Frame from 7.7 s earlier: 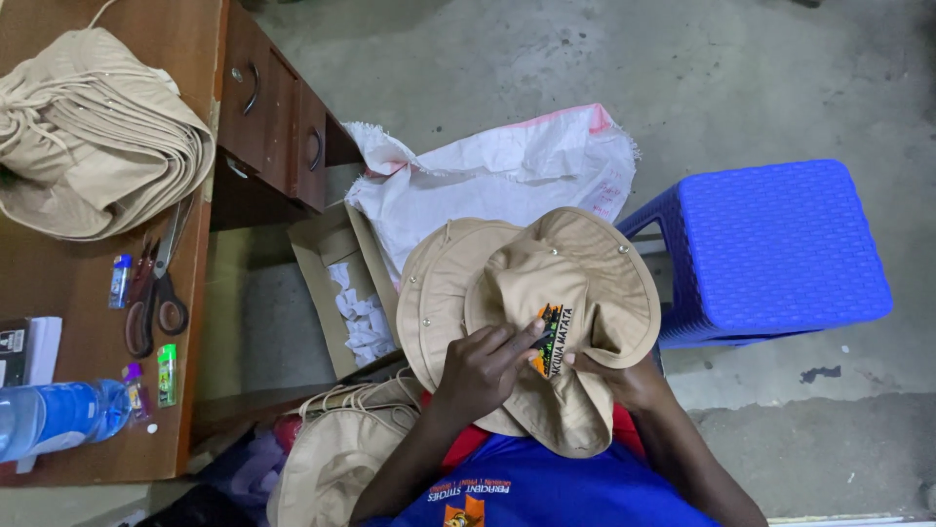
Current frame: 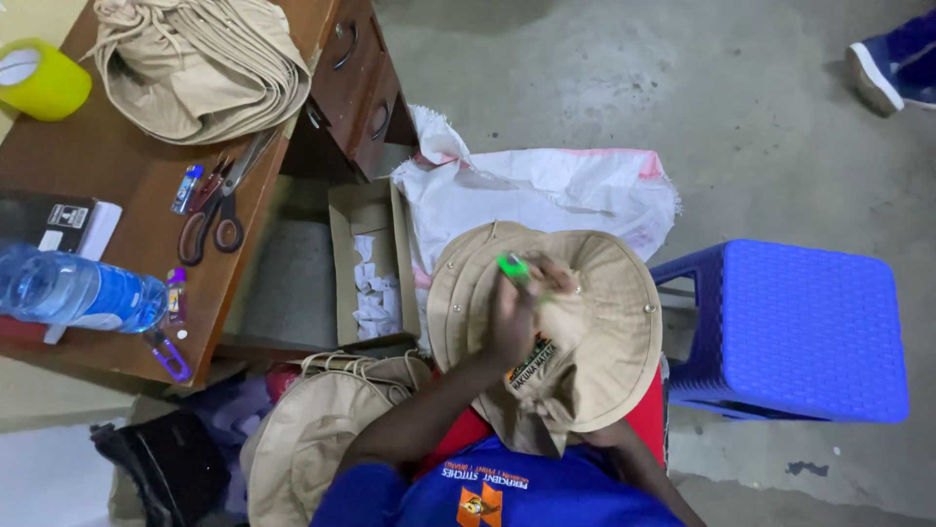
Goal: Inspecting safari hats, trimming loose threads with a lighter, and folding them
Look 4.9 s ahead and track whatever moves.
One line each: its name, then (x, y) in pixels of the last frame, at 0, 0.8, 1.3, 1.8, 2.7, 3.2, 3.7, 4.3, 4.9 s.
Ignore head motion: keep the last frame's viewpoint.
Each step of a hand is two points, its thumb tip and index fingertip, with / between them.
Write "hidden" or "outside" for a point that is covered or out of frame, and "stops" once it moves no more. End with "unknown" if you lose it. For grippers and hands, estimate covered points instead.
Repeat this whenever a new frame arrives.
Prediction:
khaki safari hat with embroidered logo: (573, 337) (584, 331) (588, 328) (596, 287) (543, 322) (547, 317) (544, 335) stops
green lighter: (515, 272) (280, 291) (193, 283) (204, 298) stops
white embroidery backing paper: hidden hidden hidden (566, 314) (551, 329) (556, 339) (557, 360) (546, 385) (527, 361)
left hand: (537, 293)/(547, 291) (291, 297)/(263, 282) (215, 303)/(199, 289) (525, 397)/(521, 393) (532, 341)/(525, 341) (542, 335)/(542, 330) (542, 341)/(541, 339) (579, 351)/(562, 353) (555, 349)/(539, 325)

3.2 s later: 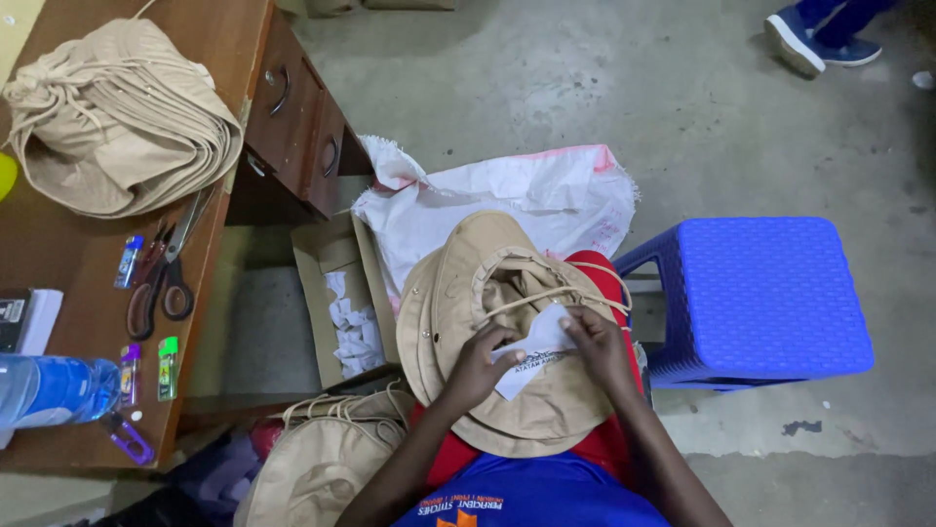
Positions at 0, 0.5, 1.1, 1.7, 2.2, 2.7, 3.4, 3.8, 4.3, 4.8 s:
khaki safari hat with embroidered logo: (524, 329) (523, 349) (528, 356) (529, 349) (526, 345) (525, 337) (532, 339) (535, 344) (543, 324) (532, 332)
white embroidery backing paper: (535, 350) (539, 371) (532, 399) (510, 378) (516, 387) (537, 364) (517, 390) (519, 374) (443, 351) (497, 413)
left hand: (520, 349)/(520, 344) (521, 355)/(521, 353) (559, 359)/(542, 364) (534, 361)/(515, 339) (508, 369)/(511, 371) (521, 381)/(520, 385) (515, 378)/(514, 366) (524, 348)/(521, 359) (408, 311)/(414, 318) (510, 378)/(507, 381)
right hand: (563, 322)/(556, 313) (556, 361)/(544, 349) (536, 377)/(558, 372) (535, 375)/(537, 360) (514, 377)/(515, 355) (544, 323)/(538, 339) (525, 374)/(526, 372) (525, 358)/(524, 363) (549, 340)/(548, 339) (515, 353)/(517, 350)

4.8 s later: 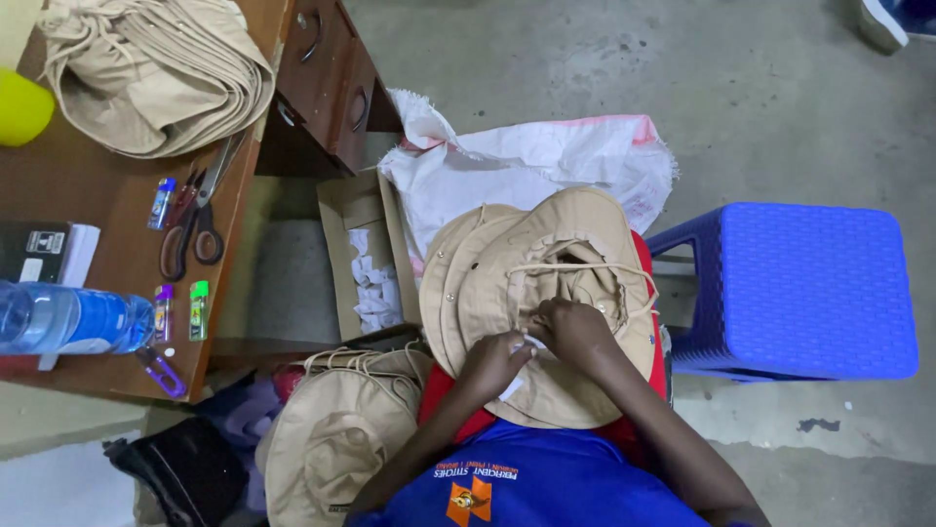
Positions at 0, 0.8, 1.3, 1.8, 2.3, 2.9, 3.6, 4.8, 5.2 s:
khaki safari hat with embroidered logo: (559, 305) (558, 306) (568, 318) (586, 292) (574, 304) (585, 306) (511, 248) (491, 297) (309, 417)
white embroidery backing paper: (515, 381) (521, 356) (524, 353) (594, 415) (521, 341) (584, 323) (369, 254) hidden hidden
khaki safari hat with embroidered logo: (456, 293) (456, 293) (456, 293) (456, 293) (456, 293) (456, 293) (456, 293) (456, 293) (547, 307)
left hand: (532, 348)/(527, 350) (531, 324)/(531, 325) (548, 324)/(539, 328) (597, 389)/(595, 391) (542, 299)/(540, 296) (574, 309)/(585, 284) (364, 254)/(366, 254) (389, 370)/(420, 316) (281, 472)/(328, 398)
right hand: (539, 324)/(541, 321) (530, 303)/(536, 308) (536, 303)/(545, 322) (564, 260)/(568, 276) (553, 291)/(555, 301) (577, 307)/(575, 271) (564, 274)/(575, 254) (550, 350)/(545, 308) (587, 296)/(581, 286)

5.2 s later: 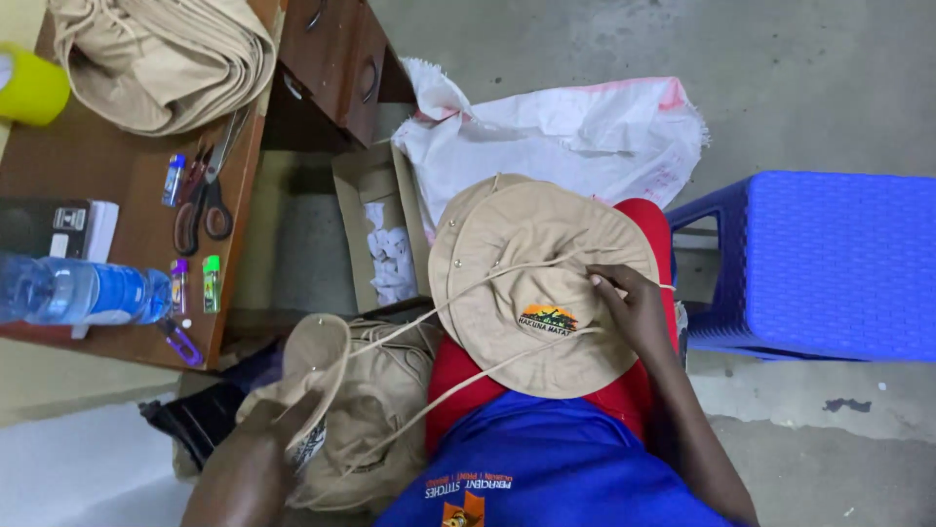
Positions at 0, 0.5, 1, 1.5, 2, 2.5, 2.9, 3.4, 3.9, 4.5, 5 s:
khaki safari hat with embroidered logo: (310, 398) (349, 408) stops
khaki safari hat with embroidered logo: (550, 290) (548, 288) (575, 299) (557, 265) (636, 272) (583, 279) (592, 275) (609, 288) (624, 278) (614, 290) (621, 300)
purple thread snips: (180, 341) (180, 341) (180, 341) (180, 341) (180, 341) (180, 341) (180, 341) (180, 341) (162, 337) (187, 362) (569, 339)
left hand: (285, 450)/(329, 379) (438, 372)/(439, 391) (553, 281)/(550, 265) (520, 269)/(510, 253) (560, 287)/(558, 289) (523, 287)/(531, 284) (529, 302)/(530, 304) (529, 309)/(525, 316) (158, 340)/(166, 343) (221, 356)/(180, 349) (570, 349)/(563, 312)
right hand: (596, 277)/(590, 267) (567, 302)/(570, 271) (627, 286)/(620, 270) (643, 298)/(585, 272) (610, 330)/(604, 318) (623, 339)/(609, 315) (617, 301)/(618, 280) (600, 357)/(597, 329) (606, 337)/(614, 309) (602, 336)/(586, 322) (611, 343)/(607, 342)

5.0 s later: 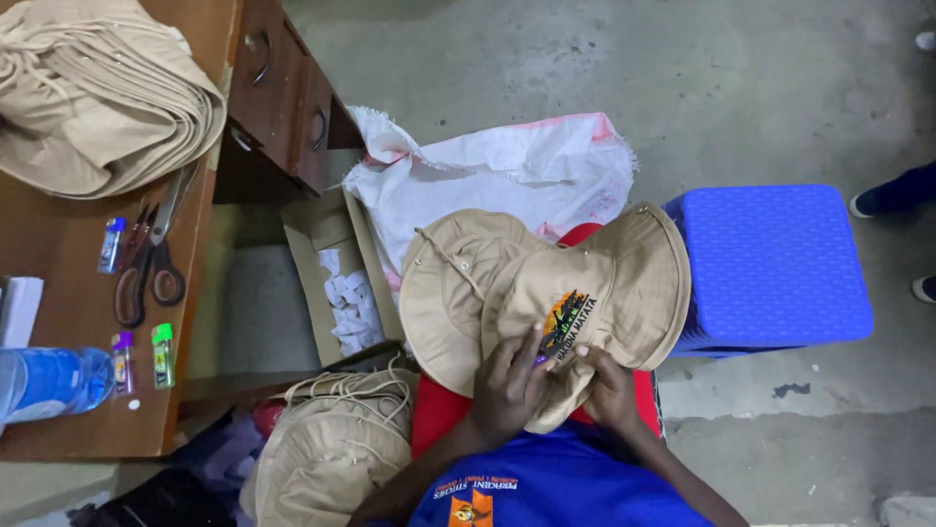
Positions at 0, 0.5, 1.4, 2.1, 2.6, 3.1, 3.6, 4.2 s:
purple thread snips: (546, 351) (530, 350) (522, 343) (515, 343) stops
left hand: (549, 361)/(538, 326) (536, 350)/(526, 320) (522, 354)/(531, 328) stops
right hand: (581, 352)/(577, 352) (570, 360)/(558, 344) (581, 377)/(574, 349) (580, 377)/(574, 342) (574, 374)/(566, 342) (573, 372)/(562, 356) (575, 376)/(565, 360) (566, 375)/(558, 349)

